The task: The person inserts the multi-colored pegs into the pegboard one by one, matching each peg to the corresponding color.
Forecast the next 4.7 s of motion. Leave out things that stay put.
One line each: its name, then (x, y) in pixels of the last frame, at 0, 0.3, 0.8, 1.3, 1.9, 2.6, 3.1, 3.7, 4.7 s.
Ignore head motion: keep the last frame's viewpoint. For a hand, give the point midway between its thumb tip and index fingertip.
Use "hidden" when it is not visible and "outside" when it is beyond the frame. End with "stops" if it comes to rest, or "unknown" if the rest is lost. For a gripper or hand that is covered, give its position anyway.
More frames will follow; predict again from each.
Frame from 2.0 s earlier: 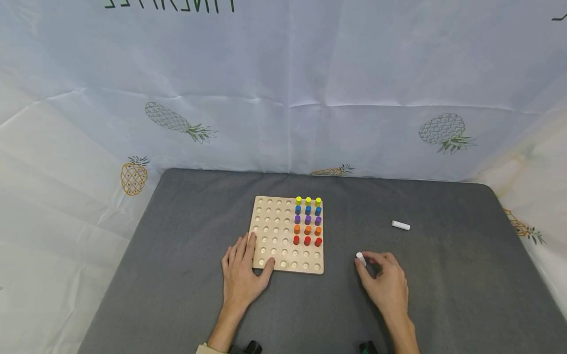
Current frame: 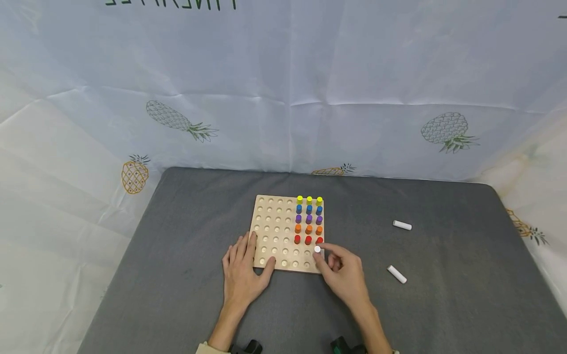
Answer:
white peg: (317, 250) (310, 250) (299, 248) stops
right hand: (316, 255) (307, 255) (297, 253) (295, 253) (295, 255) (295, 255) (295, 255) (306, 257) (355, 266)

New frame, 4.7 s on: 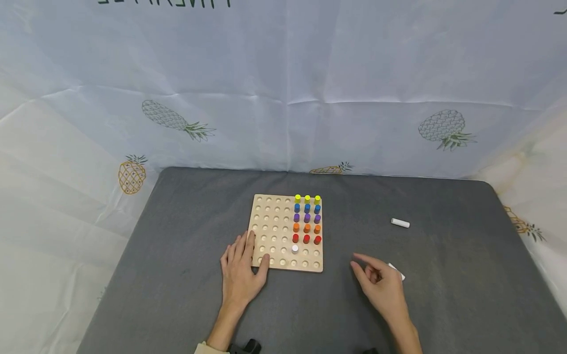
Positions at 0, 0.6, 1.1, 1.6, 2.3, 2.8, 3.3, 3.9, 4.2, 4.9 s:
white peg: (396, 271) (395, 272) (395, 272) (396, 270) (397, 270) (392, 267) (384, 263) (368, 258) (363, 258) (337, 253)
right hand: (353, 264) (378, 271) (392, 273) (393, 271) (393, 272) (391, 269) (383, 266) (367, 263) (361, 263) (334, 258)

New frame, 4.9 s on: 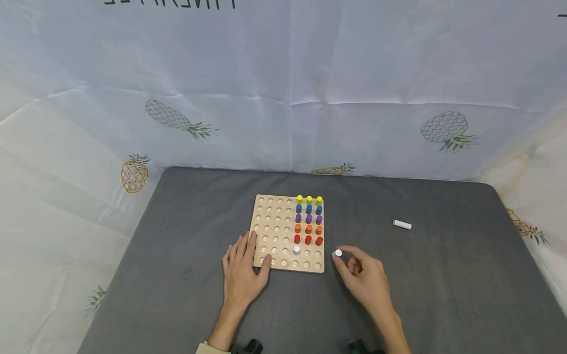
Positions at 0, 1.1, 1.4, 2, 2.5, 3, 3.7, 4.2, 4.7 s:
white peg: (338, 254) (310, 251) stops
right hand: (336, 259) (307, 255) (306, 256) (305, 257) (310, 255) (329, 249) (361, 233) (377, 226) (395, 222)

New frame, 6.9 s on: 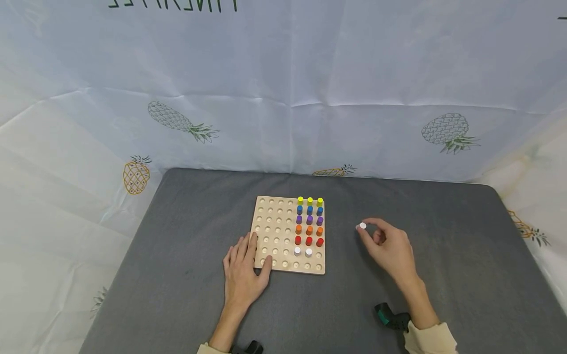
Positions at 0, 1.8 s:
white peg: (363, 226) (321, 253)
right hand: (362, 230) (319, 259)

